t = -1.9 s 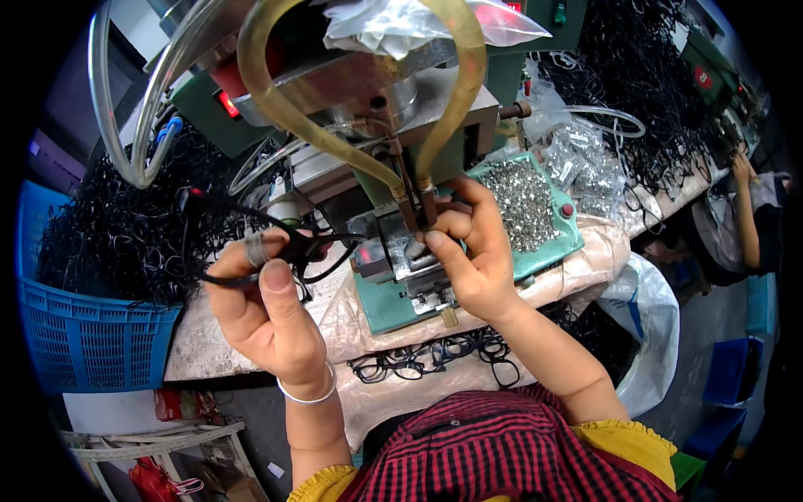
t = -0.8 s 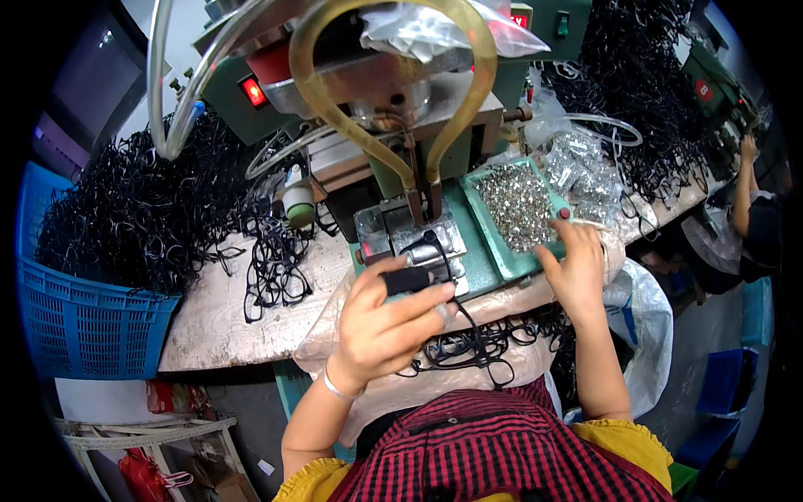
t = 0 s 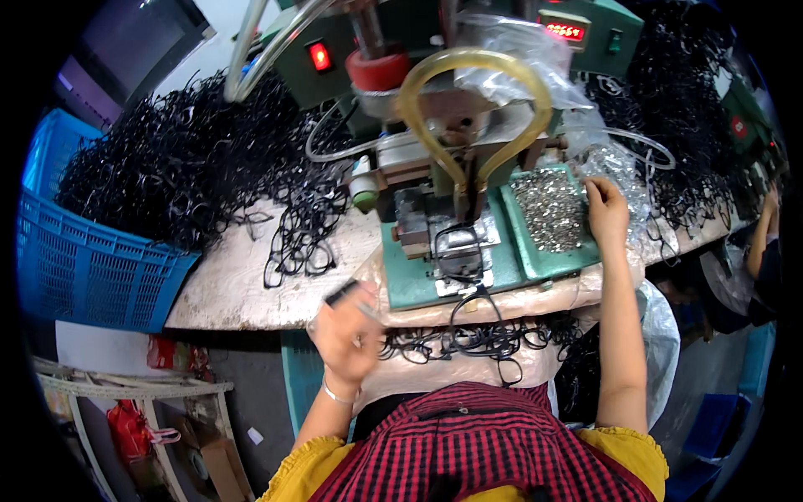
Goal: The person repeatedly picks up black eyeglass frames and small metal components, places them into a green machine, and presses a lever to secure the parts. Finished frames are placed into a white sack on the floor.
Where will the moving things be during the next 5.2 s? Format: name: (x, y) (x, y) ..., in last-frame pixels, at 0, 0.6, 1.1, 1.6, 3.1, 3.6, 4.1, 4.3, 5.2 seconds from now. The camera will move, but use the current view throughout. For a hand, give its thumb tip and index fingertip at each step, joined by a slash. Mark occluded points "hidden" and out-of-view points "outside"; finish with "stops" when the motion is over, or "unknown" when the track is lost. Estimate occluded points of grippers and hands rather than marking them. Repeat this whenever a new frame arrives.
black eyeglass frame: hidden hidden (300, 247) (310, 196) (451, 283) (451, 283) (451, 283) (451, 283) hidden
bunch of black eyeglass frames: (477, 340) (477, 340) (477, 340) (477, 340) (477, 340) (465, 339) (436, 343) (421, 345) (435, 340)
left hand: (373, 312)/(367, 294) (275, 255)/(283, 243) (290, 222)/(293, 220) (313, 217)/(308, 195) (371, 313)/(370, 288) (318, 284)/(315, 274) (291, 283)/(283, 270) (281, 276)/(273, 265) (294, 223)/(294, 223)
right hand: (582, 185)/(580, 180) (563, 208)/(562, 202) (503, 208)/(508, 193) (466, 215)/(480, 181) (520, 342)/(517, 332) (489, 343)/(484, 334) (475, 341)/(476, 339) (476, 341)/(481, 337) (561, 237)/(558, 227)

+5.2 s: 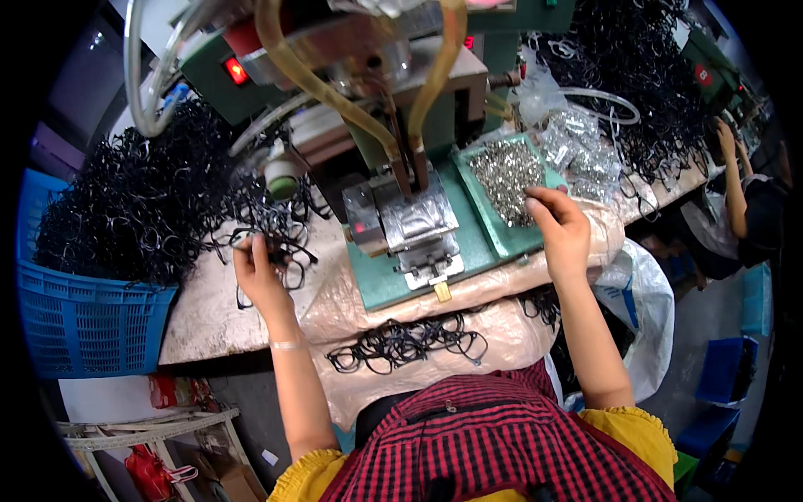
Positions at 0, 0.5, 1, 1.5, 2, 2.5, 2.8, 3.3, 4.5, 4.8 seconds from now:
black eyeglass frame: (266, 248) (264, 205) (268, 205) (263, 208) (438, 286) (444, 282) (460, 272) (460, 272) hidden hidden
left hand: (258, 238)/(259, 238) (255, 228)/(253, 201) (276, 221)/(266, 203) (270, 227)/(265, 210) (427, 299)/(438, 290) (424, 311)/(434, 294) (258, 298)/(256, 291) (268, 203)/(266, 196) (415, 291)/(420, 283) (429, 292)/(440, 282)
right hand: (531, 210)/(527, 199) (433, 205)/(440, 176) (427, 206)/(442, 151) (424, 204)/(437, 163) (531, 207)/(536, 202) (508, 170)/(504, 160) (553, 174)/(553, 165) (513, 186)/(511, 177) (495, 199)/(493, 180) (497, 180)/(500, 174)

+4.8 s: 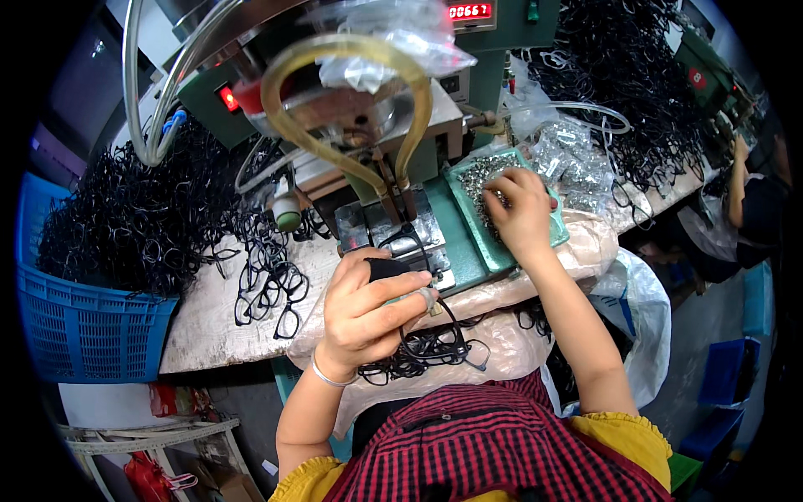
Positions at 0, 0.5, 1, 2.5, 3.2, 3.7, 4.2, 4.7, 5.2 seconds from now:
black eyeglass frame: hidden hidden hidden hidden hidden hidden (258, 275) (426, 291) (424, 295)
left hand: (418, 307)/(427, 298) (234, 311)/(231, 301) (262, 258)/(261, 255) (421, 309)/(423, 301) (313, 274)/(300, 265) (260, 239)/(256, 234) (257, 283)/(255, 266) (420, 309)/(425, 301) (397, 341)/(392, 326)
right hand: (488, 195)/(490, 188) (512, 191)/(514, 185) (544, 221)/(541, 211) (488, 215)/(491, 207) (507, 172)/(506, 167) (487, 224)/(485, 200) (423, 222)/(439, 171) (505, 210)/(507, 194) (514, 199)/(510, 193)

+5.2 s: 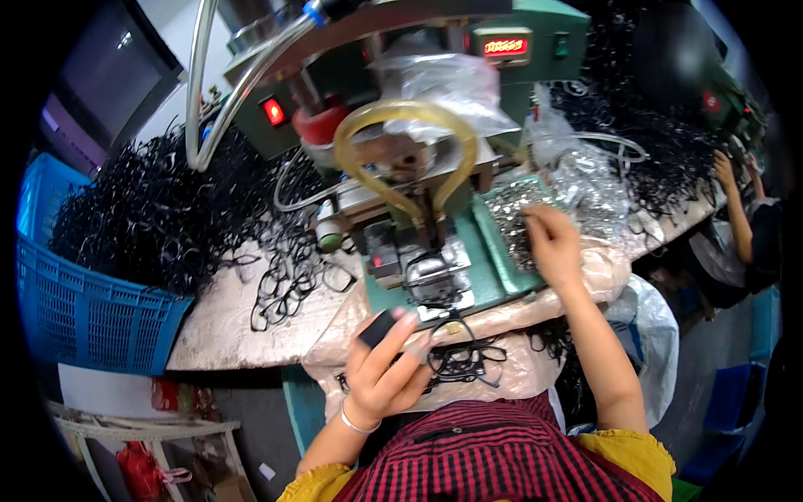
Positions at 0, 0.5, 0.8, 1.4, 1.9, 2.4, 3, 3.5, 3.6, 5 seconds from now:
black eyeglass frame: hidden hidden hidden (310, 294) (443, 358) (449, 324) (453, 312) (453, 312) (453, 312) hidden
black eyeglass frame: hidden hidden hidden hidden hidden hidden (313, 294) (292, 289) (292, 285) (447, 313)
left hand: (417, 355)/(414, 341) (296, 269)/(298, 253) (302, 273)/(303, 265) (286, 280)/(314, 278) (437, 300)/(456, 319) (455, 287)/(474, 299) (300, 308)/(308, 300) (274, 289)/(281, 292) (274, 283)/(282, 285) (439, 330)/(444, 316)
right hand: (534, 224)/(531, 218) (507, 205)/(506, 196) (557, 259)/(558, 251) (451, 241)/(461, 202) (497, 238)/(494, 219) (509, 227)/(506, 216) (522, 208)/(522, 196) (556, 229)/(554, 221) (550, 226)/(548, 218) (493, 211)/(495, 207)

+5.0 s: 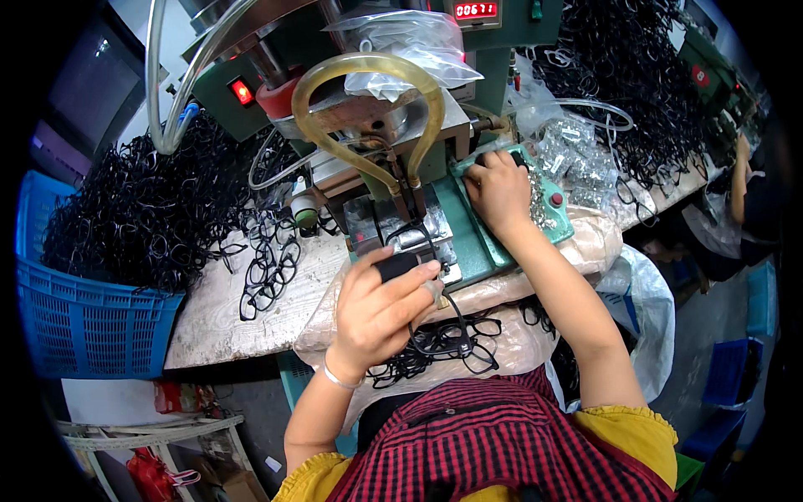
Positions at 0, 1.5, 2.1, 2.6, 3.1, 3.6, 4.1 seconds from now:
black eyeglass frame: hidden (289, 257) (434, 284) stops
black eyeglass frame: hidden hidden (281, 266) (281, 266) (281, 266) (292, 253) (325, 370)
left hand: (426, 307)/(430, 291) (278, 264)/(281, 254) (426, 305)/(431, 294) (370, 323)/(369, 312) (295, 271)/(292, 264) (296, 249)/(294, 241) (328, 383)/(310, 361)
right hand: (477, 183)/(478, 179) (438, 212)/(453, 165) (512, 205)/(515, 193) (520, 186)/(516, 175) (508, 191)/(507, 180) (482, 211)/(480, 193) (420, 219)/(432, 170)

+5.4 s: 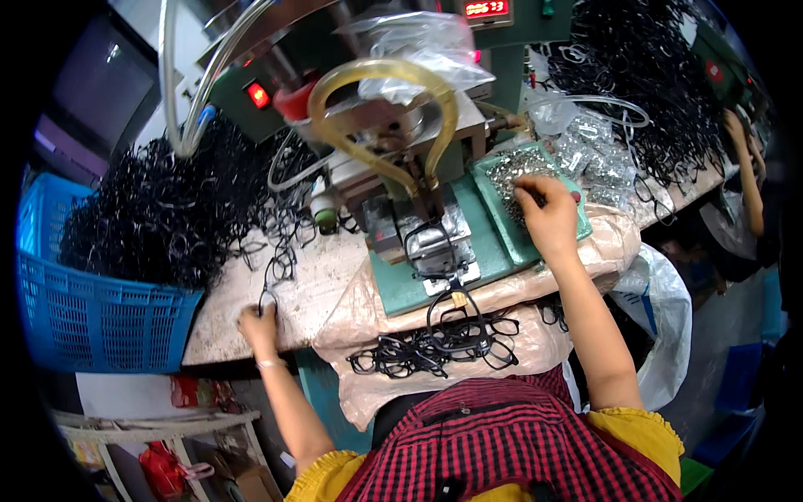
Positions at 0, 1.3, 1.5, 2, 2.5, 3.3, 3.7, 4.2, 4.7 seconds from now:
black eyeglass frame: hidden (425, 294) (449, 275) (451, 286) (451, 286) (451, 286) hidden hidden hidden
black eyeglass frame: hidden (339, 258) (339, 258) (339, 258) (339, 258) (321, 262) (332, 285) (451, 287) (476, 285)
left hand: (266, 307)/(249, 310) (469, 338)/(431, 344) (498, 324)/(470, 328) (439, 339)/(422, 328) (330, 269)/(330, 254) (322, 262)/(320, 256) (348, 283)/(339, 277) (449, 297)/(456, 287) (261, 288)/(241, 274)
right hand: (523, 195)/(522, 185) (457, 230)/(463, 175) (525, 206)/(527, 190) (508, 193)/(510, 185) (515, 166)/(514, 160) (458, 209)/(466, 182) (450, 227)/(457, 180) (518, 206)/(521, 196) (582, 192)/(582, 189)

